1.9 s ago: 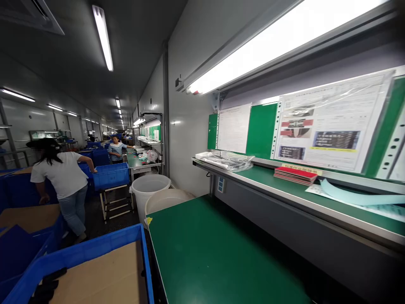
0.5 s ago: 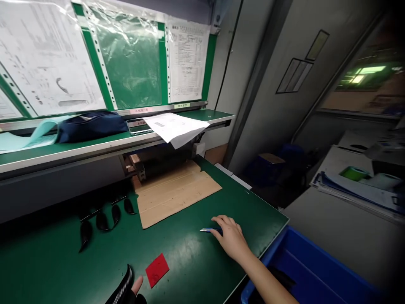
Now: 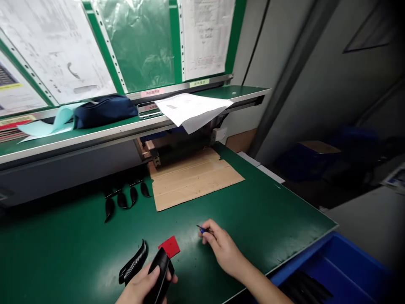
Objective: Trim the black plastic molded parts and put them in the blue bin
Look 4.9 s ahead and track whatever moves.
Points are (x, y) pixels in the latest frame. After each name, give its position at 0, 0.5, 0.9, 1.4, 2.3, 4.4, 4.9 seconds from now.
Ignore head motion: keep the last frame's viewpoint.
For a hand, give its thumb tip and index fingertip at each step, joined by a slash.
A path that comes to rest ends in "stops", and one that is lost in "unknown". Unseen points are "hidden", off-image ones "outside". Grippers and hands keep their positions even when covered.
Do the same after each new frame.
blue craft knife: (205, 231) (196, 229) (201, 226) (209, 229) (214, 233) hidden hidden
curved black plastic part: hidden (169, 286) (178, 286) (182, 273) (180, 284) (331, 272) (326, 272)
right hand: (207, 230)/(202, 233) (178, 274)/(184, 256) (183, 268)/(191, 259) (198, 261)/(197, 255) (188, 269)/(197, 262) (340, 280)/(344, 283) (351, 261)/(351, 263)

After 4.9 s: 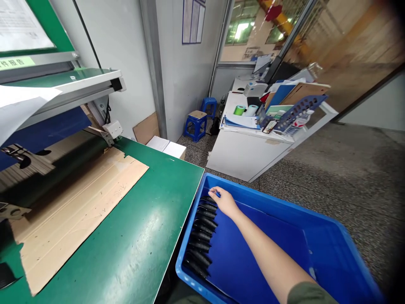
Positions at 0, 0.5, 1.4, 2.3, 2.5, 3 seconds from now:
blue craft knife: hidden (120, 275) (68, 300) outside outside outside
right hand: (209, 192)/(210, 192) (107, 281)/(107, 280) outside outside outside outside

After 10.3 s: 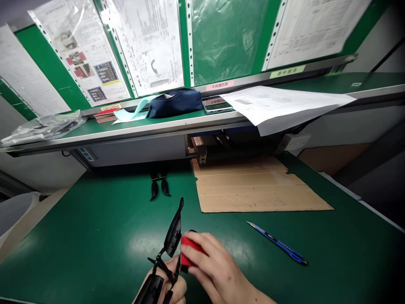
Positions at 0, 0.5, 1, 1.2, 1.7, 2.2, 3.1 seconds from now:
red sanding pad: (190, 252) (187, 263) (197, 224) (200, 229) (195, 238) (196, 229) (207, 223)
cluster of black molded parts: (166, 255) (168, 250) (170, 244) (173, 243) (177, 241) (177, 237) (182, 237)
right hand: (192, 281)/(178, 261) (193, 267)/(181, 249) (202, 242)/(191, 229) (209, 236)/(195, 224) (209, 242)/(196, 238) (213, 231)/(200, 228) (210, 218)/(207, 217)

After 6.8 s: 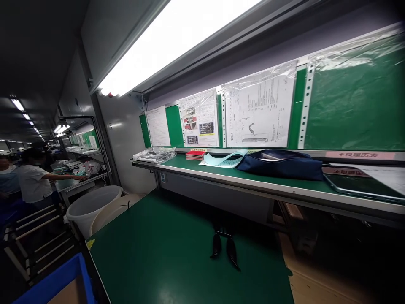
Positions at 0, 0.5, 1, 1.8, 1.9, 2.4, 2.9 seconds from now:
left hand: (171, 247)/(175, 247) outside unknown

